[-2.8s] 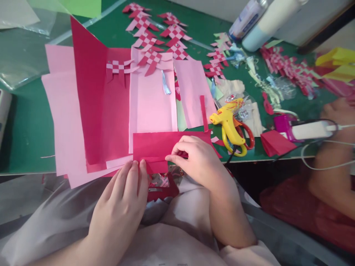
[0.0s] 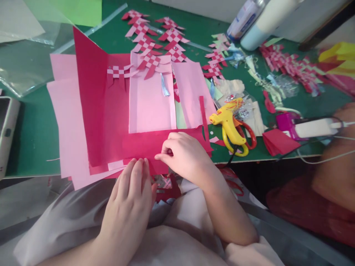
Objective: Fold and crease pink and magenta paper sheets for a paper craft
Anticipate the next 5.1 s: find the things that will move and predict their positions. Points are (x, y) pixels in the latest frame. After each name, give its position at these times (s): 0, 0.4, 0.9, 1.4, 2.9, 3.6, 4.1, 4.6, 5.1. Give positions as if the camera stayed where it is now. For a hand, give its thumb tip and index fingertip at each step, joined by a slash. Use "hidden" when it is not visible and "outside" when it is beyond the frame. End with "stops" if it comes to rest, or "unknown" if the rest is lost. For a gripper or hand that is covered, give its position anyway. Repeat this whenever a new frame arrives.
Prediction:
left hand: (149, 185)/(147, 163) (142, 187)/(150, 165) (144, 185)/(152, 162) (144, 186)/(152, 162) (155, 184)/(162, 159) (153, 185)/(148, 162) (151, 183)/(157, 163) (151, 182)/(158, 162) (146, 181)/(144, 161)
right hand: (156, 154)/(166, 157) (168, 154)/(176, 156) (173, 153)/(174, 153) (171, 153)/(174, 156) (170, 152)/(178, 157) (166, 154)/(175, 159) stops

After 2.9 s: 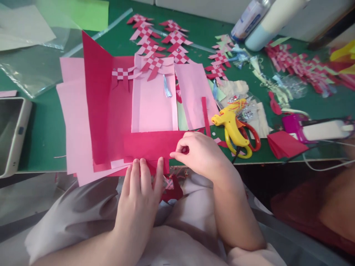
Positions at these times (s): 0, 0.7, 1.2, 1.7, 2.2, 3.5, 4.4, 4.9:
left hand: (156, 183)/(163, 159) (154, 184)/(149, 161) (152, 183)/(157, 163) (152, 181)/(159, 162) (147, 180)/(145, 160) (157, 182)/(170, 161) (157, 180)/(181, 161) (161, 180)/(180, 160)
right hand: (172, 153)/(179, 157) (167, 154)/(176, 159) (169, 153)/(176, 159) (168, 155)/(175, 159) (168, 155)/(176, 160) (183, 155)/(191, 159) (182, 155)/(192, 160) (190, 153)/(200, 159)

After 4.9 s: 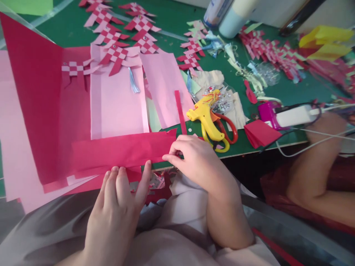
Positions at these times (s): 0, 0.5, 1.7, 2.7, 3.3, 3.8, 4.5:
left hand: (134, 188)/(151, 165) (137, 188)/(153, 165) (154, 183)/(160, 162) (154, 181)/(174, 162) (155, 183)/(172, 165) (156, 181)/(168, 162) (155, 177)/(188, 157)
right hand: (164, 155)/(175, 160) (164, 155)/(173, 159) (172, 153)/(178, 157) (191, 181)/(176, 162) (178, 153)/(181, 159) (178, 153)/(181, 159) (190, 164)/(187, 165)

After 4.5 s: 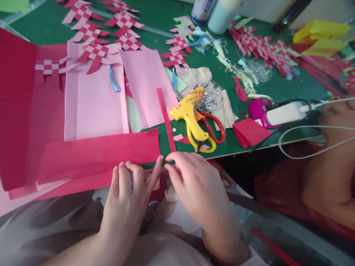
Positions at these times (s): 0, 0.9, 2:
left hand: (134, 180)/(165, 159) (112, 195)/(121, 171) (48, 216)/(60, 182)
right hand: (171, 166)/(169, 166) (169, 174)/(158, 157) (159, 169)/(162, 171)

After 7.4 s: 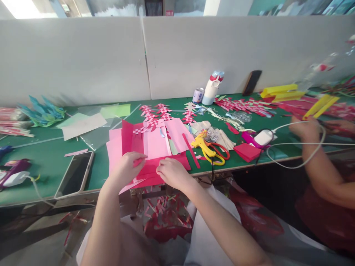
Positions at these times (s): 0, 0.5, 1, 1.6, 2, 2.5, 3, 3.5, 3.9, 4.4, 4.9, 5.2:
wide magenta paper strip: (159, 166) (158, 164) (156, 156) (156, 163) (156, 162) (155, 162) (153, 160) (155, 159) (156, 159) (155, 165) (157, 171) (156, 170)
left hand: (145, 161)/(147, 159) (136, 160)/(138, 158) (140, 157)/(139, 150) (148, 158)/(149, 158) (145, 154)/(147, 153) (142, 154)/(141, 151) (132, 153)/(130, 153) (133, 157)/(129, 162) (132, 156)/(129, 160) (144, 161)/(141, 162) (144, 158)/(140, 156) (148, 163)/(143, 154)
right hand: (157, 174)/(158, 173) (159, 172)/(159, 173) (161, 156)/(161, 160) (159, 155)/(157, 157) (165, 155)/(154, 156) (161, 156)/(153, 155) (174, 154)/(174, 154) (176, 150)/(175, 150) (176, 149)/(176, 150) (161, 161)/(159, 163) (154, 168)/(153, 163) (154, 167)/(156, 166)

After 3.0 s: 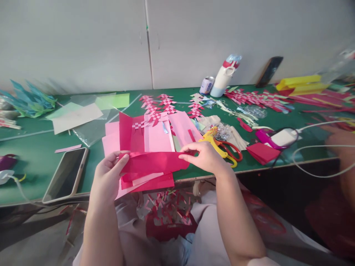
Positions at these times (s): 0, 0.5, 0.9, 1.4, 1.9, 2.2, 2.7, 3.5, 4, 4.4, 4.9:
wide magenta paper strip: (155, 163) (158, 161) (159, 162) (159, 170) (161, 178) (161, 178) (160, 178) (158, 181) (159, 181) stops
left hand: (131, 155)/(128, 153) (132, 158)/(127, 163) (131, 157)/(127, 160) (145, 164)/(141, 164) (145, 161)/(141, 157) (150, 167)/(144, 156) (147, 165)/(140, 153) (146, 165)/(147, 159) (136, 177)/(147, 171) (137, 180)/(147, 178) (137, 183)/(148, 179)
right hand: (181, 155)/(181, 155) (183, 150)/(182, 151) (183, 150)/(182, 150) (165, 166)/(162, 166) (157, 175)/(155, 166) (158, 172)/(160, 170) (161, 174)/(158, 174) (159, 179)/(160, 178) (161, 181)/(166, 181) stops

